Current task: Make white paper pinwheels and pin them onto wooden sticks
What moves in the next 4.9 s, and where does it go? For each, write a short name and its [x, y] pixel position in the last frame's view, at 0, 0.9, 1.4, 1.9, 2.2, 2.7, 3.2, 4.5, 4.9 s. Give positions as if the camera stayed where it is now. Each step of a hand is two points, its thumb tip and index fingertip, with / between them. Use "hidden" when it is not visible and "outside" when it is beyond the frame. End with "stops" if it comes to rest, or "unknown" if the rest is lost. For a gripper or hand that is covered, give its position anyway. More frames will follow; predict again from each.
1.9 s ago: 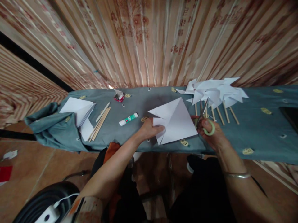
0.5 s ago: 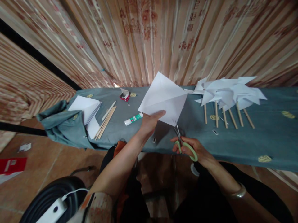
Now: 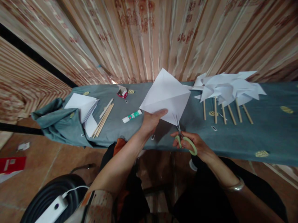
white paper square with diagonal cuts: [166, 98] [169, 98] [168, 98] [167, 98] [169, 99] [168, 99] [170, 101] [175, 104] [176, 105]
left hand: [169, 109]/[164, 99] [171, 110]/[166, 102] [170, 110]/[165, 101] [169, 110]/[165, 105] [171, 112]/[166, 107] [170, 112]/[166, 108] [172, 113]/[168, 108] [175, 116]/[170, 112] [175, 118]/[170, 109]
right hand: [179, 142]/[172, 138] [178, 142]/[172, 138] [176, 144]/[172, 138] [175, 143]/[172, 137] [175, 142]/[172, 138] [174, 141]/[171, 136] [173, 139]/[171, 135] [174, 137]/[175, 138] [174, 135]/[177, 139]

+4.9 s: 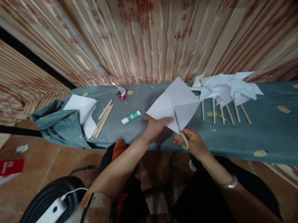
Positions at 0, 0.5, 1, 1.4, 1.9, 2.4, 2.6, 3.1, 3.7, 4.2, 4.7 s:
white paper square with diagonal cuts: [175, 105] [174, 105] [173, 105] [171, 105] [157, 99] [170, 121] [169, 120] [168, 113] [153, 98] [160, 99] [160, 99]
scissors with light green handles: [180, 132] [179, 132] [179, 132] [178, 132] [180, 142] [199, 119] [195, 120] [188, 117] [167, 141] [168, 137] [168, 136]
left hand: [174, 118]/[169, 110] [173, 117]/[169, 110] [173, 118]/[168, 109] [173, 116]/[168, 112] [153, 102]/[152, 100] [164, 121]/[162, 120] [160, 114]/[163, 117] [170, 121]/[166, 116] [157, 107]/[152, 104] [164, 108]/[159, 106] [164, 109]/[159, 106]
right hand: [173, 136]/[176, 139] [171, 137]/[171, 135] [171, 136]/[171, 135] [170, 136]/[171, 136] [177, 149]/[173, 145] [187, 127]/[190, 118] [182, 124]/[185, 120] [175, 119]/[179, 116] [161, 145]/[160, 142] [162, 141]/[159, 139] [162, 140]/[160, 139]

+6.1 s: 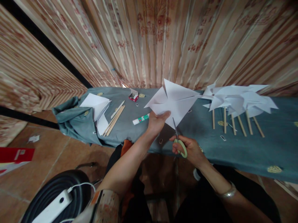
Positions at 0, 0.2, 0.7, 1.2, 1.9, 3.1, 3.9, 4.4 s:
white paper square with diagonal cuts: [170, 103] [171, 103] [173, 105] [175, 107] [176, 109] [177, 110] [179, 110] [167, 106]
scissors with light green handles: [178, 140] [179, 140] [181, 139] [183, 138] [184, 138] [185, 138] [185, 137] [196, 144]
left hand: [172, 112]/[167, 109] [172, 113]/[168, 111] [173, 115]/[169, 113] [174, 116]/[170, 114] [177, 119]/[173, 118] [177, 121]/[174, 119] [177, 122]/[174, 121] [169, 115]/[165, 112]
right hand: [170, 144]/[170, 141] [171, 144]/[171, 141] [172, 143]/[171, 140] [172, 141]/[172, 139] [174, 140]/[173, 139] [174, 140]/[174, 139] [174, 139]/[175, 140] [185, 145]/[187, 141]

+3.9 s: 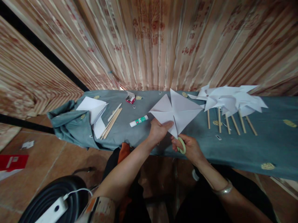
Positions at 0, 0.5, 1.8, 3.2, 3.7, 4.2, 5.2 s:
white paper square with diagonal cuts: [174, 111] [163, 108] [175, 127] stops
scissors with light green handles: [179, 138] [189, 142] [203, 130] [209, 132] stops
green and white glue stick: [140, 120] [140, 120] [140, 120] [151, 122] [190, 124] [196, 122] [188, 120]
white glue stick cap: [132, 125] [132, 125] [132, 125] [141, 127] [148, 125] [146, 124] [143, 122]
left hand: [173, 123]/[171, 122] [165, 117]/[162, 114] [172, 138]/[172, 129] [147, 129]/[149, 124] [153, 129]/[156, 122] [155, 126]/[159, 119] [178, 145]/[177, 131]
right hand: [171, 140]/[172, 141] [182, 146]/[184, 141] [203, 131]/[205, 131] [169, 130]/[169, 122] [196, 120]/[192, 122] [198, 119]/[197, 119] [185, 120]/[187, 120]

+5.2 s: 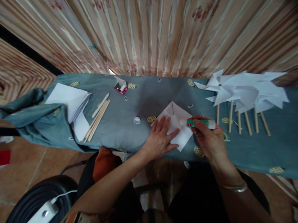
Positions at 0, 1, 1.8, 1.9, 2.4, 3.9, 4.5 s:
green and white glue stick: [199, 124] [189, 125] [184, 127] [183, 128] [182, 129] [187, 132] [194, 129]
right hand: [193, 120]/[194, 119] [180, 125]/[183, 120] [179, 128]/[178, 121] [178, 129]/[177, 121] [177, 130]/[175, 123] [181, 133]/[179, 127] [187, 129]/[188, 124]

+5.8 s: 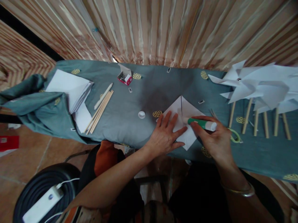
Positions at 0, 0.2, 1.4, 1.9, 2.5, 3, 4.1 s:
green and white glue stick: [200, 124] [199, 122] [227, 118] [221, 121] [212, 122] [198, 126] [189, 128]
white glue stick cap: [142, 115] [142, 115] [142, 115] [142, 115] [142, 115] [160, 122] [171, 126]
left hand: [184, 147]/[187, 129] [184, 146]/[187, 128] [184, 146]/[187, 127] [184, 148]/[186, 126] [147, 121]/[145, 103] [163, 127]/[166, 118] [171, 131]/[174, 122]
right hand: [191, 122]/[194, 120] [189, 121]/[193, 119] [234, 112]/[232, 116] [221, 121]/[220, 117] [210, 125]/[212, 121] [201, 124]/[198, 124] [198, 129]/[192, 126]

